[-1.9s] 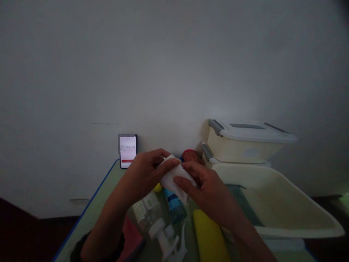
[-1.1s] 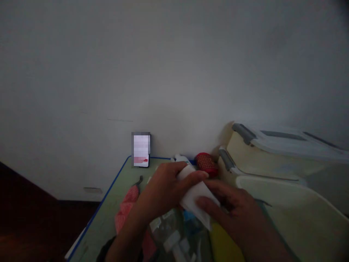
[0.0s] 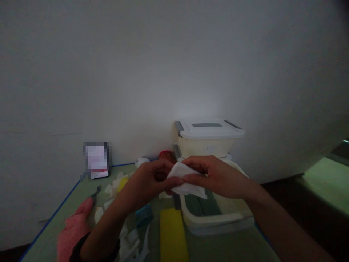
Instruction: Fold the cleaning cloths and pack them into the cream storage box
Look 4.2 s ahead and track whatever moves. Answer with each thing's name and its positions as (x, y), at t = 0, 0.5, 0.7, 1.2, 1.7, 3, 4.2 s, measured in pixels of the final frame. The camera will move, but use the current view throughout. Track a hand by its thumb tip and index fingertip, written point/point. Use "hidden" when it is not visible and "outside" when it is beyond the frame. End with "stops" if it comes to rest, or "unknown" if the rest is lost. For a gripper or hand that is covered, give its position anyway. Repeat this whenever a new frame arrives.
folded white cloth glove: (185, 180) (214, 183) (214, 184) (222, 195) (222, 198) (222, 205) hidden
left hand: (183, 185)/(180, 179) (194, 178)/(192, 178) (194, 181)/(191, 184) (195, 185)/(193, 188) (196, 186)/(195, 188) (189, 174)/(187, 171) (185, 173)/(185, 172)
right hand: (183, 180)/(176, 175) (213, 178)/(211, 178) (215, 179)/(207, 178) (226, 189)/(215, 181) (227, 195)/(220, 194) (226, 209)/(214, 196) unknown

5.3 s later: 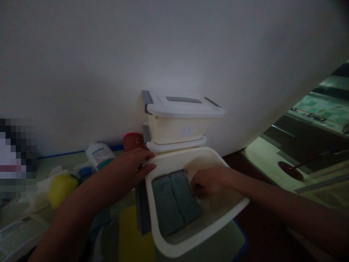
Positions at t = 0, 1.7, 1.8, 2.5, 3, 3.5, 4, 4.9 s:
folded white cloth glove: (202, 199) (196, 187) stops
right hand: (198, 196)/(198, 198) (190, 177)/(192, 175) (187, 174)/(190, 174) unknown

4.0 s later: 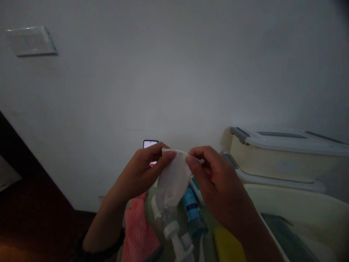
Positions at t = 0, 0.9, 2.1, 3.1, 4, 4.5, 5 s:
white cloth glove: (174, 177) (183, 204) (180, 206) (185, 231) (173, 197) (178, 173) (181, 200)
left hand: (174, 154)/(172, 163) (182, 174)/(184, 175) (177, 166)/(158, 173) (185, 165)/(174, 182) (179, 177)/(169, 186) (166, 158)/(165, 162) (186, 169)/(182, 171)
right hand: (188, 159)/(186, 162) (204, 180)/(200, 181) (204, 146)/(211, 172) (174, 205)/(199, 223) (188, 203)/(196, 213) (201, 179)/(198, 180) (190, 177)/(195, 161)

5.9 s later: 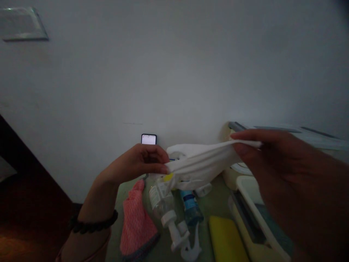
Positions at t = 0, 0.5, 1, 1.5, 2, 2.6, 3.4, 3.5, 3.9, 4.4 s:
white cloth glove: (199, 164) (199, 194) (185, 174) (205, 165) (190, 175) (175, 176) (168, 158) (169, 157) (170, 163) (170, 162)
left hand: (168, 173)/(167, 167) (183, 176)/(193, 164) (181, 158)/(165, 155) (185, 174)/(180, 156) (187, 162)/(177, 157) (171, 156)/(169, 145) (161, 132)/(159, 135) (163, 133)/(160, 136) (167, 134)/(159, 139) (164, 133)/(159, 137)
right hand: (240, 146)/(231, 137) (193, 160)/(186, 152) (205, 153)/(219, 127) (223, 145)/(217, 132) (198, 153)/(212, 124) (184, 167)/(179, 161) (194, 161)/(194, 169) (191, 165)/(193, 171) (182, 178)/(187, 183) (185, 174)/(190, 181)

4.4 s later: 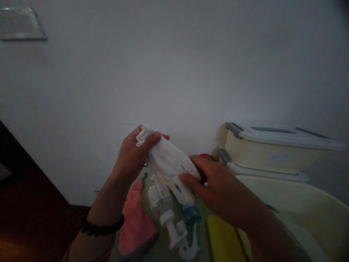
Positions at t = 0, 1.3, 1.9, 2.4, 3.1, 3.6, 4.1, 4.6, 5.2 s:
white cloth glove: (169, 162) (161, 171) (160, 196) (166, 190) (169, 184) (167, 185) (182, 189) (175, 175) (182, 181)
left hand: (163, 134)/(158, 137) (166, 141)/(157, 144) (177, 181)/(174, 177) (171, 168)/(170, 167) (173, 163)/(174, 162) (170, 159)/(165, 157) (168, 168)/(168, 167) (169, 157)/(159, 152) (181, 160)/(172, 155)
right hand: (184, 174)/(188, 180) (167, 177)/(171, 173) (179, 176)/(177, 172) (191, 173)/(190, 175) (192, 171)/(183, 168) (188, 167)/(190, 175) (189, 162)/(197, 178) (193, 160)/(200, 159) (186, 158)/(191, 157)

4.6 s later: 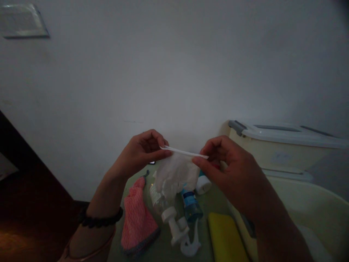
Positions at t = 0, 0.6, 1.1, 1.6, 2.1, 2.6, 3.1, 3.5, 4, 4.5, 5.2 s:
white cloth glove: (177, 172) (184, 179) (183, 171) (180, 179) (180, 175) (181, 171) (181, 174) (180, 182) (189, 182) (186, 185) (181, 186)
left hand: (171, 155)/(161, 149) (183, 158)/(174, 153) (178, 155)/(180, 152) (181, 156)/(179, 153) (183, 156)/(180, 150) (179, 155)/(182, 147) (180, 158)/(175, 149) (175, 163)/(175, 153) (179, 171)/(178, 163) (180, 168)/(180, 169) (182, 160)/(180, 152)
right hand: (195, 158)/(202, 157) (188, 156)/(193, 155) (186, 156)/(186, 154) (187, 155)/(185, 154) (183, 156)/(181, 152) (185, 155)/(181, 151) (182, 159)/(181, 155) (188, 160)/(186, 157) (192, 159)/(187, 153) (190, 159)/(187, 155) (184, 161)/(184, 158)

